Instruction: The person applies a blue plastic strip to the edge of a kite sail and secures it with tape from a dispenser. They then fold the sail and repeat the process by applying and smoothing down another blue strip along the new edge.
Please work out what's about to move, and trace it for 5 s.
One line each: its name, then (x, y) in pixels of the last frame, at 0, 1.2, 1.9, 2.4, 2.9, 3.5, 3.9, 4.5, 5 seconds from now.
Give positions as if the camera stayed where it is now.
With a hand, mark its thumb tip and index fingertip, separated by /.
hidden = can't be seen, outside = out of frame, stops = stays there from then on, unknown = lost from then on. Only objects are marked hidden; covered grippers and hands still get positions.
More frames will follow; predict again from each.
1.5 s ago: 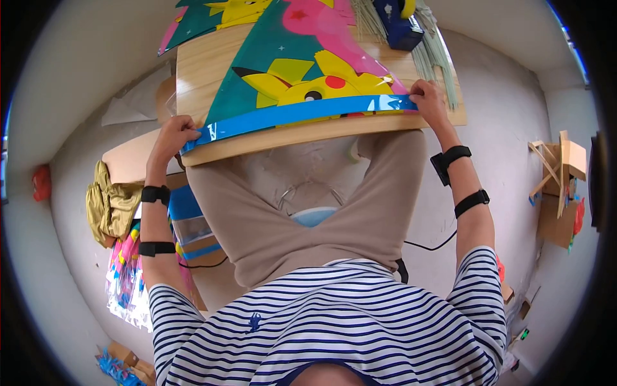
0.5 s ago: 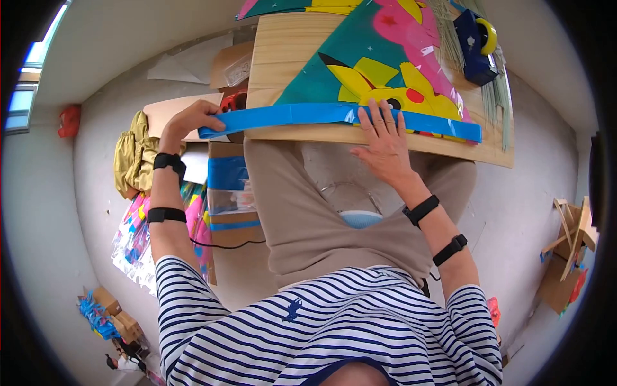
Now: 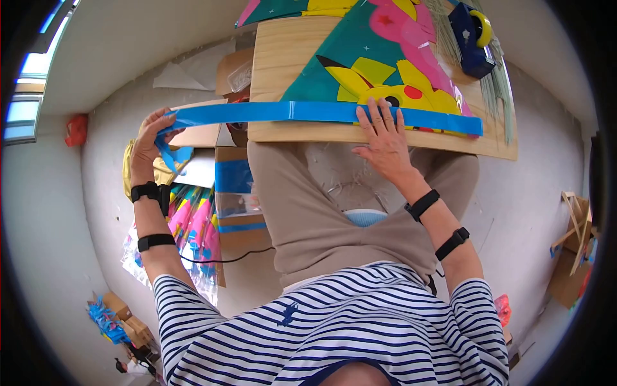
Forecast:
blue plastic strip: (308, 111) (419, 119) (414, 119) (418, 120) (415, 119) (423, 120) (427, 116) (419, 115) (423, 120)
left hand: (174, 115)/(173, 117) (350, 125)/(346, 103) (350, 122)/(347, 92) (349, 131)/(354, 111) (353, 144)/(360, 123) stops
right hand: (356, 151)/(360, 110) (359, 152)/(364, 110) (361, 152)/(364, 113) (360, 151)/(364, 113) (361, 149)/(363, 114) (372, 108)/(383, 98) (387, 79)/(386, 86) (355, 89)/(364, 99) (378, 71)/(380, 71)

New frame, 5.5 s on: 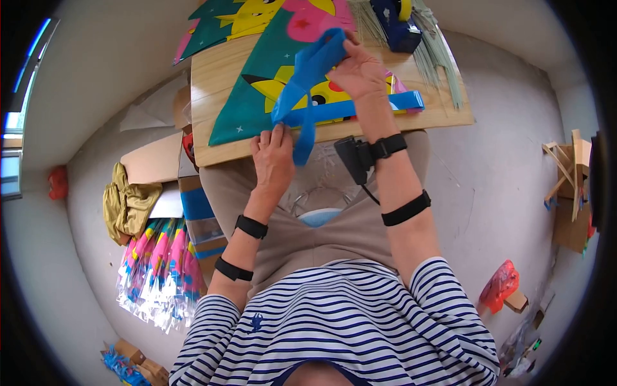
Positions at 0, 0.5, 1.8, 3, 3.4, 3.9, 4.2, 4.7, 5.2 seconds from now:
blue plastic strip: (310, 82) (342, 84) (362, 107) (354, 109) (353, 110) (352, 110) (352, 110) (356, 110) (364, 109)
left hand: (286, 147)/(286, 126) (284, 149)/(285, 127) (282, 150)/(284, 128) (283, 148)/(284, 129) (274, 151)/(277, 131) (268, 159)/(274, 137) (276, 163)/(278, 137) (270, 159)/(278, 123) (300, 149)/(305, 123)
right hand: (343, 43)/(343, 31) (443, 43)/(437, 30) (301, 100)/(305, 96) (302, 140)/(300, 115) (299, 142)/(295, 115) (293, 150)/(291, 118) (294, 149)/(293, 118) (294, 149)/(292, 118) (303, 140)/(303, 119)

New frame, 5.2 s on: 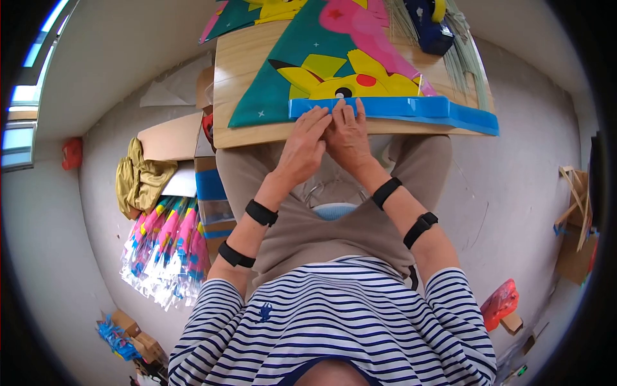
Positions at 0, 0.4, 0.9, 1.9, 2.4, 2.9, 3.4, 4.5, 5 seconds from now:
blue plastic strip: (390, 107) (404, 107) (413, 107) (425, 109) (424, 111) (409, 110) (424, 111) (420, 110) (426, 101)
left hand: (322, 140)/(330, 114) (336, 118)/(339, 105) (338, 125)/(340, 111) stops
right hand: (326, 132)/(327, 110) (323, 131)/(328, 108) (467, 120)/(469, 123) (503, 119)/(506, 123) (502, 125)/(501, 125) (505, 118)/(507, 119) (502, 126)/(503, 128) (499, 128)/(498, 133) (517, 102)/(521, 109)

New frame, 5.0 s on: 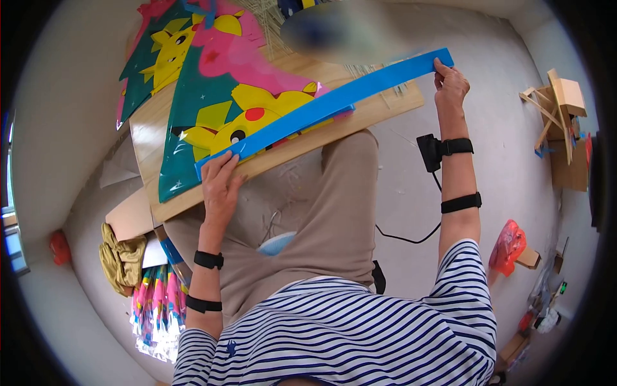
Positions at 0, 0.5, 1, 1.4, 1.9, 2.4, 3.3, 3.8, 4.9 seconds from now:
blue plastic strip: (316, 110) (306, 118) (256, 142) (262, 134) stops
left hand: (240, 178)/(236, 158) (242, 179)/(235, 159) (241, 178)/(231, 160) (226, 176)/(224, 163) (222, 175)/(218, 165) (221, 163)/(213, 162) (214, 158)/(206, 158) (218, 175)/(219, 160) (229, 173)/(225, 161)
right hand: (434, 58)/(442, 63) (427, 50)/(429, 55) (252, 101)/(259, 102) (224, 154)/(226, 150) (232, 158)/(231, 151) (234, 167)/(231, 160) (230, 167)/(226, 158) (230, 169)/(228, 158) (331, 120)/(316, 96)

